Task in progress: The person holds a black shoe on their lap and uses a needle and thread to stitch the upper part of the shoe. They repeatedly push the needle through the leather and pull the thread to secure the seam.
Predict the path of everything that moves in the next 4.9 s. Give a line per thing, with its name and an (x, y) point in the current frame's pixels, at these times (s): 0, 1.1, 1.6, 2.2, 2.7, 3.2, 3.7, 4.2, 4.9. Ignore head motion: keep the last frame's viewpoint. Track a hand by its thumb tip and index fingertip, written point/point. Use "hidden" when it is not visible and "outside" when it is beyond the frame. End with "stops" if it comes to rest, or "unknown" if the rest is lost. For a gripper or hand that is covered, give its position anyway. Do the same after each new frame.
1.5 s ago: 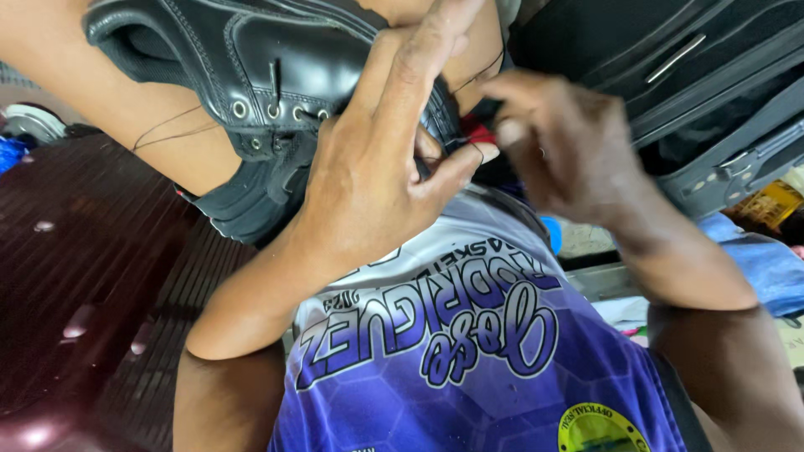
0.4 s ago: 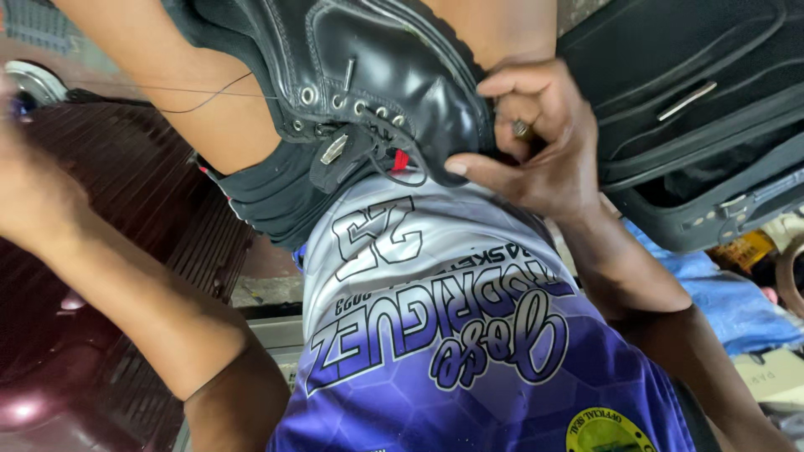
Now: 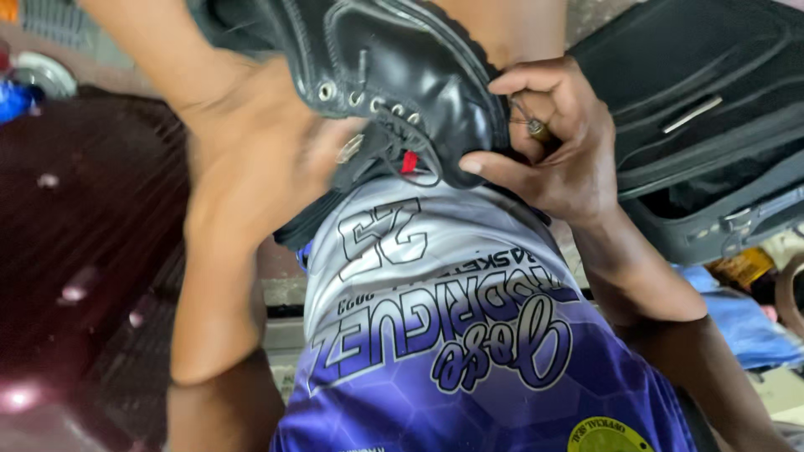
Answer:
black leather shoe: (377, 69) (369, 71) (334, 36) (392, 53) (401, 80) (400, 79) (394, 75) (397, 73) (437, 70)
stitching awl with wooden handle: (535, 128) (603, 138) (488, 116) (588, 47) (561, 153) (546, 147) (532, 136) (570, 132) (622, 126)
black thread: hidden hidden hidden (232, 129) (585, 84) (585, 84) (585, 84) (585, 84) (269, 133)
left hand: (319, 104)/(302, 84) (345, 130)/(343, 113) (350, 129)/(341, 107) (415, 185)/(413, 121) (461, 162)/(449, 143) (468, 166)/(453, 140) (477, 164)/(460, 127) (487, 163)/(457, 106) (116, 151)/(90, 145)
right hand: (462, 161)/(502, 91) (535, 163)/(555, 153) (441, 112)/(479, 116) (605, 48)/(573, 68) (580, 159)/(574, 136) (576, 165)/(556, 134) (570, 152)/(553, 136) (536, 142)/(558, 144) (574, 125)/(591, 120)

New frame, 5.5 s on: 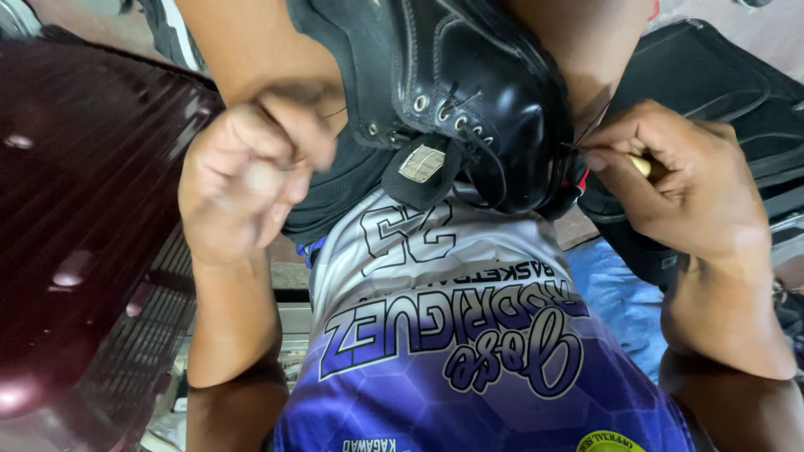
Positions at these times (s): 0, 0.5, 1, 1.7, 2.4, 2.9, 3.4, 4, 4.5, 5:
black leather shoe: (459, 75) (404, 68) (355, 56) (353, 56) (408, 67) (422, 66) (514, 58) (543, 48) (496, 48) (495, 52)
stitching awl with wooden handle: (632, 162) (561, 157) hidden hidden (572, 153) (661, 147) (658, 170) (620, 177) hidden hidden
black thread: (332, 113) (475, 93) (539, 85) (547, 89) (575, 103) (603, 117) (613, 116) (582, 170) (595, 107) (577, 122)
left hand: (271, 159)/(280, 175) (391, 144)/(394, 108) (377, 95)/(379, 80) (379, 101)/(381, 84) (416, 119)/(420, 103) (407, 125)/(418, 104) (601, 210)/(622, 165) (615, 146)/(656, 76) (574, 210)/(659, 56) (596, 206)/(681, 71)
right hand: (598, 152)/(598, 145) (557, 170)/(567, 156) (562, 188)/(553, 144) (577, 188)/(579, 153) (579, 174)/(596, 151) (607, 151)/(694, 158) (600, 182)/(671, 174) (570, 190)/(580, 189) (675, 79)/(683, 87) outside

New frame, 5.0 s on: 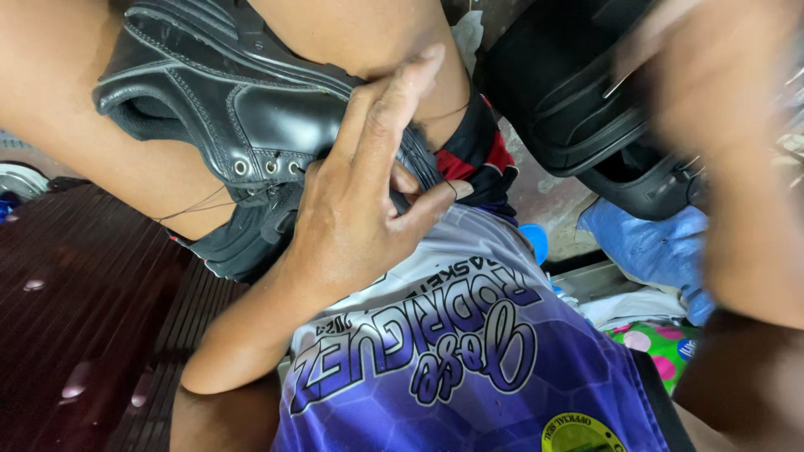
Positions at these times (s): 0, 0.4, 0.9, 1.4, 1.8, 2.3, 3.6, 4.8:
black leather shoe: (264, 113) (273, 98) (295, 116) (292, 114) (281, 120) (286, 117) (280, 118) (279, 125)
stitching awl with wooden handle: hidden hidden (469, 134) (464, 141) (455, 143) (458, 150) (450, 136) (479, 113)
black thread: (440, 117) (437, 117) (239, 192) (244, 186) (166, 168) (119, 183) (115, 185) (146, 187)
left hand: (458, 194)/(426, 62) (373, 196)/(351, 145) (262, 208)/(243, 218) (264, 197)/(217, 207) outside (273, 178)/(271, 158) (242, 179)/(237, 156) (289, 181)/(280, 155)
right hand: (644, 18)/outside (494, 131)/(476, 99) (418, 186)/(428, 111) (411, 191)/(419, 115) (408, 195)/(412, 120) (420, 197)/(423, 103) (403, 202)/(406, 84) (457, 133)/(462, 141)

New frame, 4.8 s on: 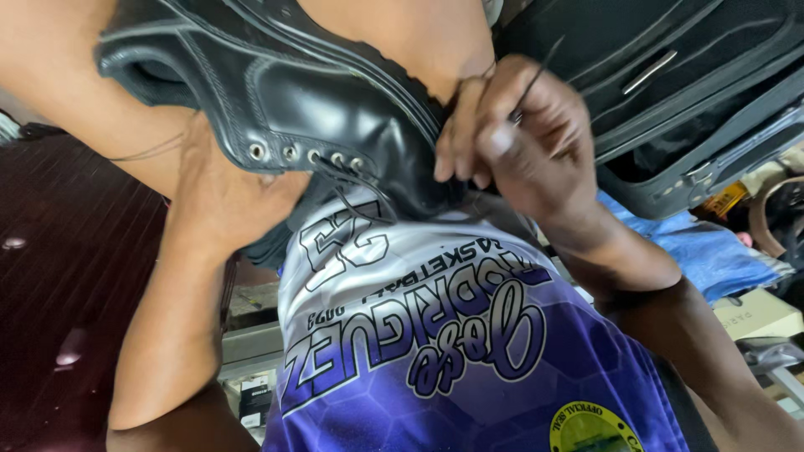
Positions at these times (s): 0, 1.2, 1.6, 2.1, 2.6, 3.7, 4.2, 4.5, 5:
black leather shoe: (301, 100) (330, 113) (319, 119) (314, 120) (300, 118) (326, 118) (321, 118) (309, 116) (299, 125)
stitching awl with wooden handle: (519, 110) (622, 124) (452, 157) (443, 156) hidden (498, 149) (494, 144) (499, 148) (430, 151)
black thread: (148, 152) (183, 158) (183, 158) (183, 158) (183, 158) (159, 173) (169, 180) (167, 167) (161, 177)
left hand: (302, 157)/(293, 128) (394, 178)/(390, 156) (382, 183)/(378, 163) (396, 189)/(370, 152) (387, 181)/(356, 146) (213, 226)/(192, 226) (82, 229)/(59, 220) (223, 214)/(203, 219) (295, 161)/(289, 159)
right hand: (495, 130)/(495, 136) (589, 91)/(568, 65) (503, 174)/(468, 146) (491, 180)/(464, 153) (409, 177)/(433, 156) (476, 149)/(462, 139) (466, 150)/(457, 140) (464, 155)/(455, 140) (446, 158)/(448, 148)

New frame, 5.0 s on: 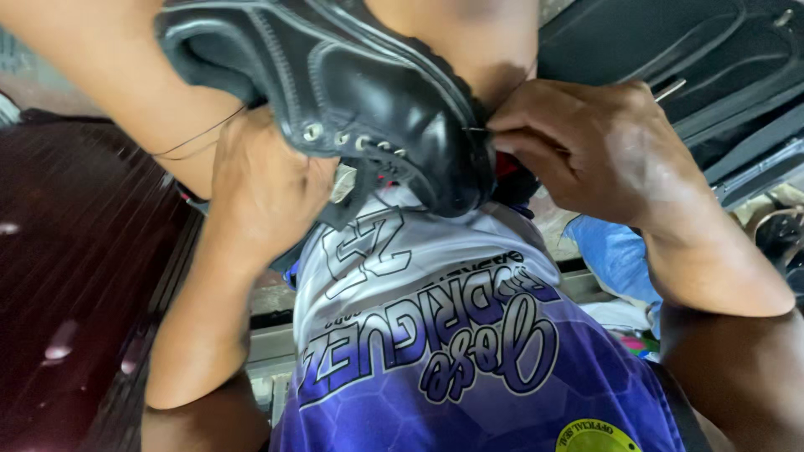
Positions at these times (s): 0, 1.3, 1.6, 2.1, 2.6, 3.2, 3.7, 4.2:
black leather shoe: (345, 94) (340, 102) (339, 93) (349, 93) (386, 84) (362, 72) (336, 95) (344, 89)
stitching awl with wooden handle: (484, 129) (486, 130) (502, 124) (656, 86) (621, 129) (587, 146) hidden hidden
black thread: (195, 138) (206, 132) (211, 135) (511, 91) (549, 132) (518, 150) (498, 106) (510, 106)
left hand: (337, 133)/(331, 130) (363, 143)/(363, 124) (355, 138)/(353, 119) (293, 141)/(294, 113) (565, 144)/(569, 113) (491, 111)/(497, 38) (510, 206)/(496, 62) (504, 199)/(504, 62)
right hand: (500, 137)/(503, 127) (505, 127)/(519, 112) (499, 132)/(549, 115) (596, 108)/(657, 102) (559, 146)/(646, 131) (533, 176)/(539, 163) (618, 60)/(628, 37) (688, 66)/(695, 19)

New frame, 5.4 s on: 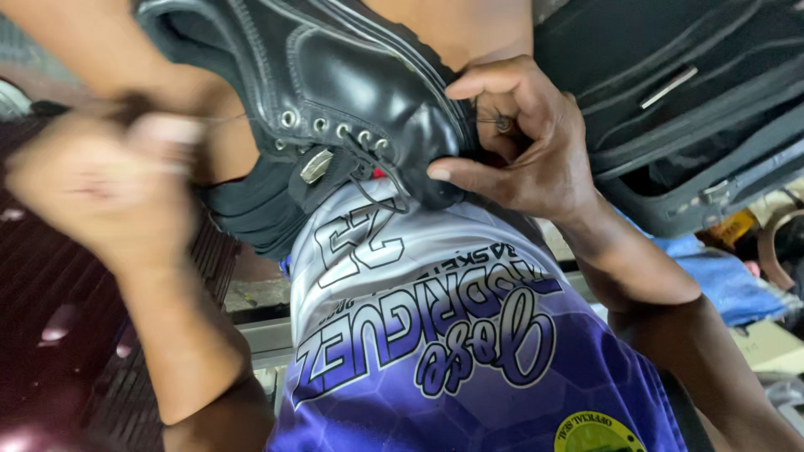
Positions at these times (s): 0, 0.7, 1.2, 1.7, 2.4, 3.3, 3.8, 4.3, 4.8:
stitching awl with wooden handle: (504, 124) (490, 122) (501, 127) (494, 117) (498, 112) (488, 110) (493, 109) (508, 122) (510, 117)
black thread: (226, 119) (120, 93) (193, 109) (198, 115) (198, 108) (174, 106) (187, 118) (191, 78) (170, 120)
left hand: (177, 137)/(131, 174) (310, 146)/(293, 128) (160, 111)/(134, 178) (184, 156)/(160, 141) (178, 146)/(168, 103) (137, 135)/(102, 112) (144, 151)/(146, 120) (326, 134)/(308, 105) (314, 121)/(304, 126)
right hand: (434, 170)/(461, 93) (426, 167)/(447, 87) (442, 195)/(459, 76) (445, 167)/(473, 64) (450, 166)/(477, 65) (435, 160)/(461, 58) (439, 161)/(465, 54) (459, 187)/(490, 41) (473, 171)/(491, 117)

